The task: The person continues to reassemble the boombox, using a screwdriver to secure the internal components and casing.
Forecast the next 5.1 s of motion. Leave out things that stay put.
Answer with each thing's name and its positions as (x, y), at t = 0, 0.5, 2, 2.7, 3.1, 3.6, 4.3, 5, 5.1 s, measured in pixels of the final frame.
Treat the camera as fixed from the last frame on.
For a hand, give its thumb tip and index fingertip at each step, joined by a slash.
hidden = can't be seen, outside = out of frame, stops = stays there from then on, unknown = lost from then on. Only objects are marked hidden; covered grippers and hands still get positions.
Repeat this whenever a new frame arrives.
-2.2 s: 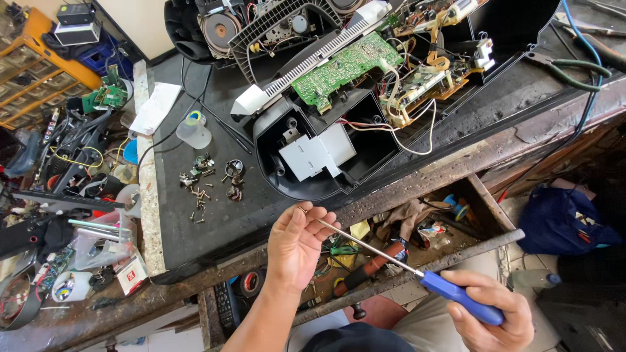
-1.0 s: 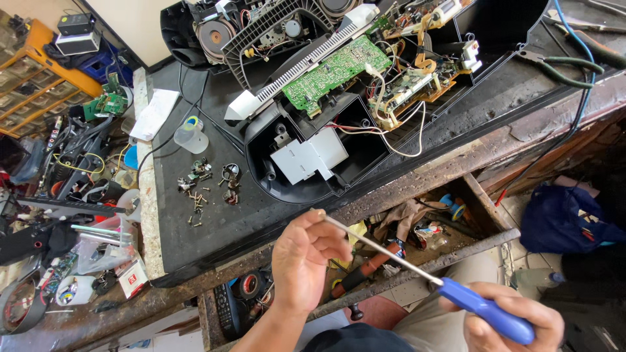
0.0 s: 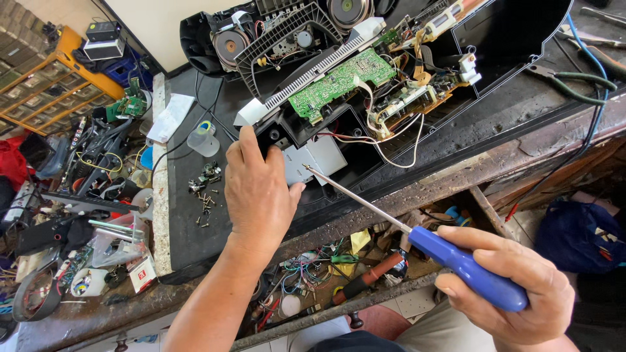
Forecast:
blue-handled screwdriver: (421, 238) (396, 218) (306, 197) (347, 229) (347, 226) (367, 229) (362, 231) (351, 219) (344, 219)
black boombox casing with circuit boards: (385, 82) (376, 81) (350, 89) (298, 110) (297, 112) (316, 104) (354, 99) (359, 95) (360, 94)
small metal screw: (306, 167) (294, 158) (252, 154) (265, 161) (266, 161) (278, 157) hidden hidden hidden
left hand: (303, 190)/(272, 161) (301, 188)/(270, 170) (303, 185)/(269, 158) (280, 182)/(255, 157) (276, 179)/(252, 153) (302, 179)/(254, 150) (307, 194)/(273, 170) (312, 191)/(269, 168) (309, 191)/(269, 165)
right hand: (441, 294)/(477, 257) (411, 267)/(446, 234) (317, 243)/(325, 205) (357, 286)/(367, 261) (365, 302)/(383, 242) (393, 283)/(391, 260) (389, 282)/(388, 244) (378, 269)/(367, 253) (371, 274)/(361, 260)

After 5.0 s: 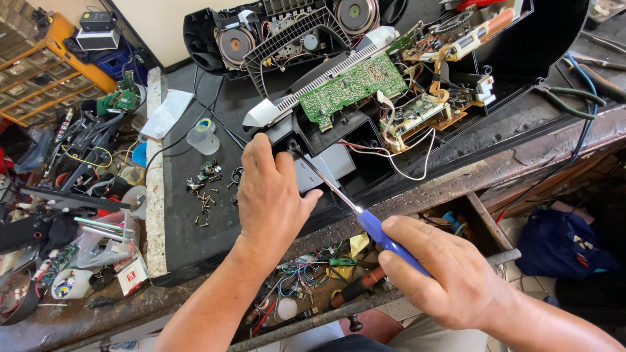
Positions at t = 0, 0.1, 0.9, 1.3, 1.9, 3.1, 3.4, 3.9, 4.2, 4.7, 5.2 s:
blue-handled screwdriver: (369, 221) (363, 220) (339, 190) (308, 185) (308, 205) (335, 173) (482, 241) (388, 246) (361, 235) (382, 222) (384, 217)
left hand: (320, 193)/(280, 168) (316, 193)/(280, 165) (312, 187)/(279, 170) (289, 183)/(277, 164) (295, 162)/(277, 160) (308, 185)/(281, 150) (305, 182)/(285, 145) (305, 175)/(287, 136) (306, 177)/(288, 140) (308, 179)/(289, 141) (308, 186)/(292, 145)
right hand: (395, 271)/(388, 255) (391, 276)/(382, 262) (355, 241)/(346, 212) (333, 208)/(310, 197) (302, 212)/(298, 220) (381, 195)/(357, 182) (536, 307)/(516, 245) (391, 283)/(418, 277) (363, 268)/(373, 261) (389, 245)/(411, 237) (390, 238)/(411, 225)

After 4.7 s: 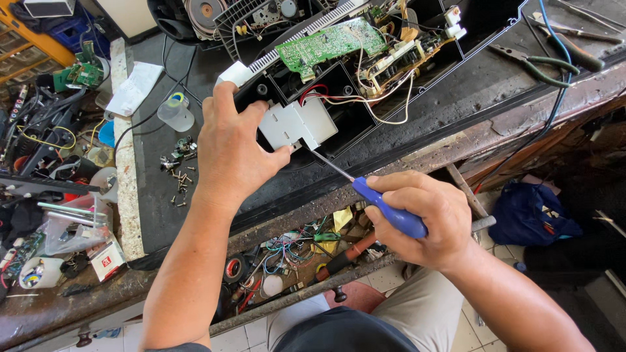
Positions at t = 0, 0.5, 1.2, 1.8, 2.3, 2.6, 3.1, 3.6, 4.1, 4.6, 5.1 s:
blue-handled screwdriver: (362, 187) (364, 182) (368, 198) (372, 157) (374, 146) (355, 135) (319, 183) (341, 199) (371, 213) (385, 208) (368, 214)
left hand: (287, 151)/(265, 110) (287, 159)/(269, 115) (293, 155)/(267, 138) (297, 164)/(273, 130) (299, 166)/(275, 128) (298, 163)/(270, 129) (294, 163)/(270, 126) (268, 156)/(262, 158) (295, 169)/(272, 151) (296, 167)/(276, 153) (294, 169)/(277, 152)
right hand: (369, 210)/(391, 200) (370, 204)/(391, 188) (383, 235)/(421, 223) (393, 179)/(441, 156) (394, 164)/(442, 135) (371, 152)/(406, 108) (354, 232)/(347, 220) (366, 251)/(368, 226) (385, 265)/(409, 254) (398, 270)/(432, 214) (375, 266)/(394, 240)

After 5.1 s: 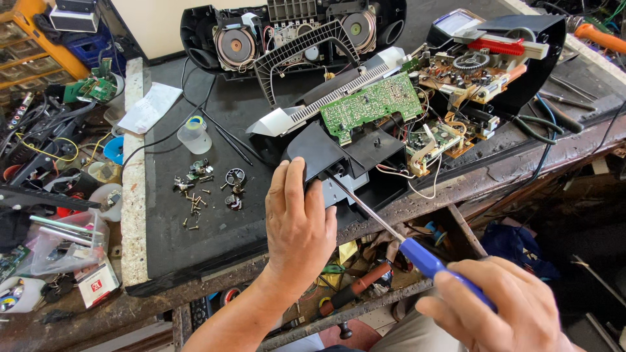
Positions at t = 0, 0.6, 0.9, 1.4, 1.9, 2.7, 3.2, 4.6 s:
blue-handled screwdriver: (412, 250) (414, 236) (423, 234) (408, 234) (414, 229) (418, 233) (385, 173) (384, 184)
left hand: (327, 202)/(318, 185) (332, 208)/(313, 189) (328, 193)/(315, 193) (325, 190)/(310, 182) (326, 197)/(309, 174) (326, 198)/(314, 177) (308, 177)/(302, 159) (317, 177)/(304, 159)
right hand: (419, 303)/(442, 277) (441, 283)/(451, 275) (451, 287)/(460, 268) (433, 277)/(428, 278) (428, 287)/(448, 254) (429, 294)/(433, 267) (395, 186)/(404, 193) (393, 203)/(380, 201)

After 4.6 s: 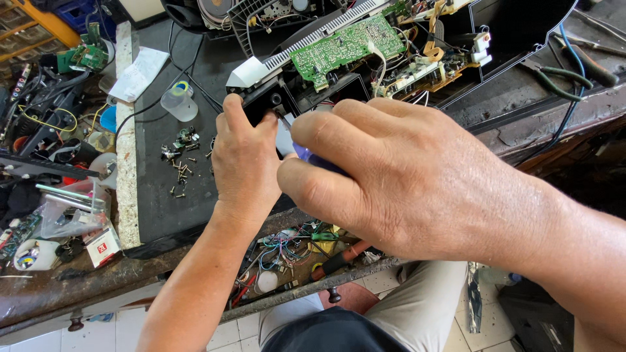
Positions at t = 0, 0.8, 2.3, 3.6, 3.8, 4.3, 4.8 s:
left hand: (288, 144)/(271, 125) (288, 142)/(260, 120) (294, 135)/(271, 123) (288, 139)/(264, 105) (291, 151)/(262, 102) (295, 153)/(262, 102) (296, 150)/(265, 106)
right hand: (312, 174)/(302, 171) (266, 176)/(306, 147) (254, 171)/(316, 144) (333, 174)/(302, 153) (277, 176)/(314, 158) (323, 159)/(298, 155) (303, 172)/(336, 151)

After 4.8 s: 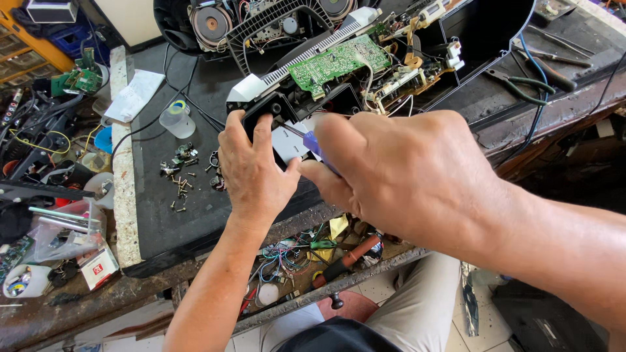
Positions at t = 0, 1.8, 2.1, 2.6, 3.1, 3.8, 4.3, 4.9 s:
blue-handled screwdriver: (312, 142) hidden (434, 222) (446, 235) (459, 240) (456, 231) (441, 253) (406, 205)
small metal screw: hidden hidden hidden hidden (330, 223) (343, 230) (334, 224) (310, 162)
left hand: (295, 158)/(267, 117) (193, 189)/(187, 189) (191, 192)/(186, 191) (257, 204)/(257, 201) (326, 227)/(325, 225) (334, 230)/(338, 233) (324, 223)/(331, 217) (324, 175)/(258, 132)

